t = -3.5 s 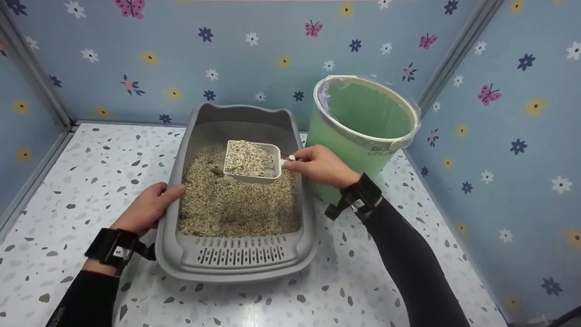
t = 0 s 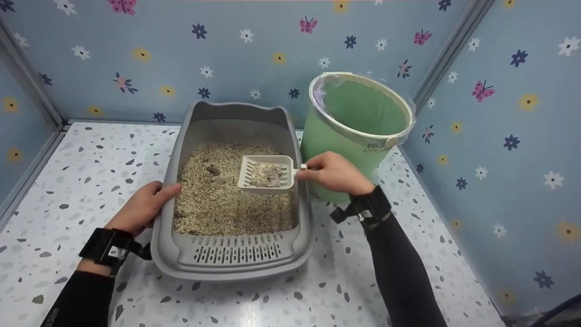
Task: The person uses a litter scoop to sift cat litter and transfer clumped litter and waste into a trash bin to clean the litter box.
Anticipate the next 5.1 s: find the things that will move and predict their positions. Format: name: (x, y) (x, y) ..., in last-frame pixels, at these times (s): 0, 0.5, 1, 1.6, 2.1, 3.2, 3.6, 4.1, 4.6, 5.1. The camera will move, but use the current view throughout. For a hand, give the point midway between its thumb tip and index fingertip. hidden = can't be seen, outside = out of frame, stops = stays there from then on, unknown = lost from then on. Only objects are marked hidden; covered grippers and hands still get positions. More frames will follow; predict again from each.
white slotted litter scoop: hidden (258, 175) (251, 183) (270, 181) (267, 176) (359, 91) (366, 95) (367, 91) (359, 89) (267, 119)

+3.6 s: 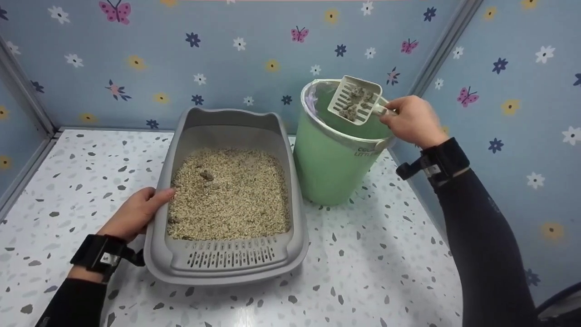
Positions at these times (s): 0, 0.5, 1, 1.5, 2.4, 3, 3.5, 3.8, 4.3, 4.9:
white slotted litter scoop: (356, 101) (356, 97) (349, 95) (260, 124) (207, 155) (211, 177) (222, 196) (231, 204) (234, 187) (257, 187)
right hand: (373, 111) (378, 110) (372, 111) (287, 134) (225, 153) (230, 173) (244, 195) (254, 201) (259, 181) (267, 159)

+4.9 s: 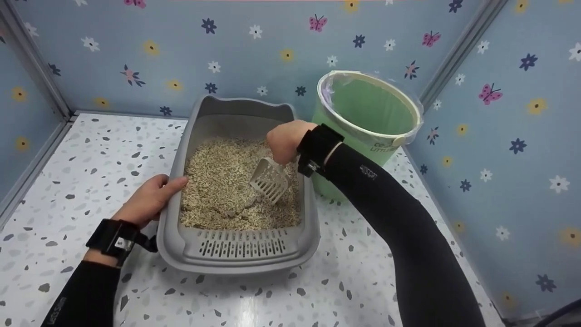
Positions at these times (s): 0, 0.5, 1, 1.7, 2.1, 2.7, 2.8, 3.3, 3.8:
white slotted litter scoop: (270, 179) (265, 194) (243, 208) (225, 212) (215, 209) (208, 200) (208, 197) (221, 174) (230, 152)
right hand: (281, 151) (281, 171) (261, 201) (240, 216) (235, 202) (236, 194) (236, 194) (251, 181) (257, 166)

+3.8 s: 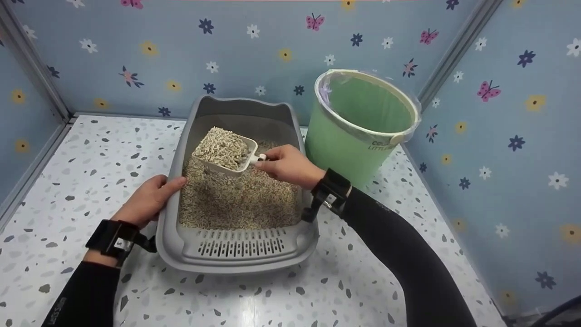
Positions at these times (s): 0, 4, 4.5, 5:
white slotted litter scoop: (228, 152) (252, 173) hidden hidden
right hand: (255, 165) (287, 178) unknown

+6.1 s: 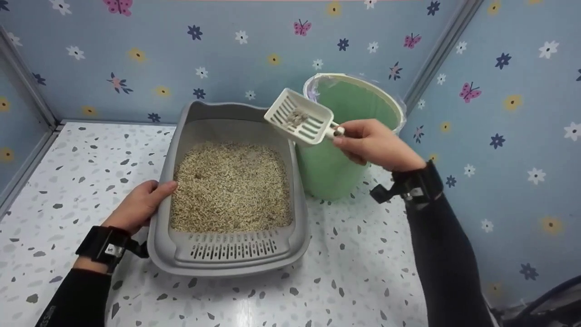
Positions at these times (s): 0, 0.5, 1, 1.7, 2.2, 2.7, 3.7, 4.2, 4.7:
white slotted litter scoop: (301, 118) (351, 89) (348, 95) (276, 105) (230, 162) (226, 175) (232, 176) stops
left hand: (166, 185) (166, 185) (167, 185) (166, 185) (167, 185) (166, 185) (164, 186) (166, 202) (166, 203)
right hand: (325, 142) (365, 112) (373, 109) (301, 123) (251, 170) (246, 190) (295, 176) stops

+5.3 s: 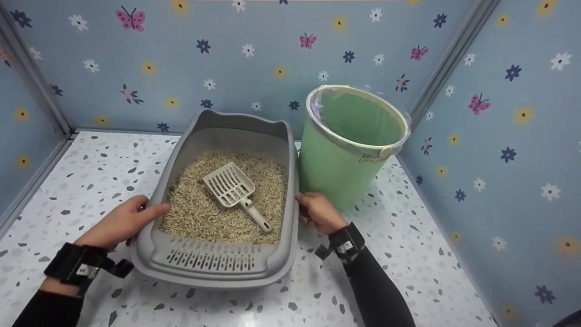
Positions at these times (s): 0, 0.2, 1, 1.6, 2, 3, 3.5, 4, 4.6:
gray plastic litter box: (224, 197) (222, 197) (218, 198) (212, 197) (209, 197) (210, 195) (210, 195) (214, 190) (214, 188)
left hand: (157, 206) (152, 206) (134, 213) (120, 213) (115, 194) (117, 184) (122, 204) (125, 193) (125, 201)
right hand: (290, 196) (289, 198) (285, 192) (288, 181) (283, 193) (296, 201) (303, 194) (305, 202) (306, 199)

